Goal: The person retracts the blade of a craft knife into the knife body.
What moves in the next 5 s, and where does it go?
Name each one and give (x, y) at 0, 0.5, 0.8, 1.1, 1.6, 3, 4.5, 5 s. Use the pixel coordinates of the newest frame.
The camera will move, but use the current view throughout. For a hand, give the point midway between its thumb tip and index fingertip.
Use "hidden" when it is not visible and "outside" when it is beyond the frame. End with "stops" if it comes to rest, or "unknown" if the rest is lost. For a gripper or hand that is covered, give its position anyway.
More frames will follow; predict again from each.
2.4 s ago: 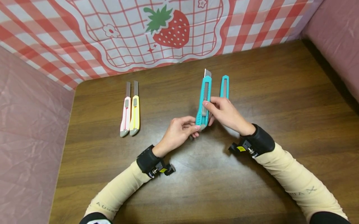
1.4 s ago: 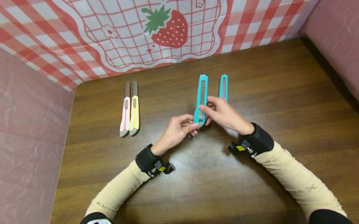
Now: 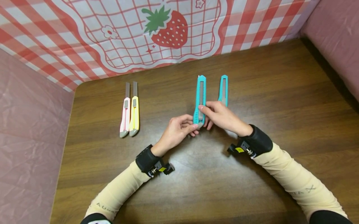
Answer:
teal craft knife: (200, 101) (200, 103) (200, 102) (200, 103) (199, 102) (200, 102) (208, 92) (206, 93)
teal craft knife: (223, 95) (223, 95) (223, 95) (223, 95) (223, 95) (223, 95) (223, 95) (217, 81)
right hand: (202, 112) (202, 112) (202, 112) (203, 113) (201, 113) (202, 110) (210, 97) (210, 99)

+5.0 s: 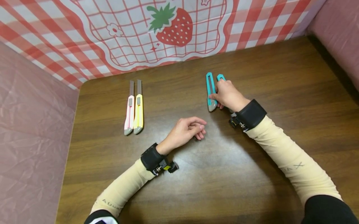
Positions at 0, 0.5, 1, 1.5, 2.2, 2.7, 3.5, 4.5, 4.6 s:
yellow craft knife: (139, 113) (139, 113) (139, 113) (139, 113) (138, 112) (140, 110) (158, 104) (190, 115) (190, 116)
left hand: (208, 126) (209, 127) (209, 127) (171, 99) (142, 110) (144, 110) (162, 106) (194, 118) (195, 118)
right hand: (215, 98) (216, 99) (217, 96) (212, 95) (211, 98) (210, 99) (208, 101) (197, 106) (197, 106)

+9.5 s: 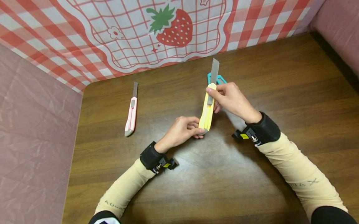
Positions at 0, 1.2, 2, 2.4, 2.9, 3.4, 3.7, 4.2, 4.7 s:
yellow craft knife: (208, 108) (206, 106) (206, 106) (206, 105) (206, 105) (206, 106) (205, 107) (205, 105) (204, 101)
left hand: (208, 130) (207, 128) (207, 127) (208, 126) (208, 126) (208, 127) (208, 127) (207, 125) (206, 122)
right hand: (212, 96) (208, 97) (207, 98) (208, 99) (208, 100) stops

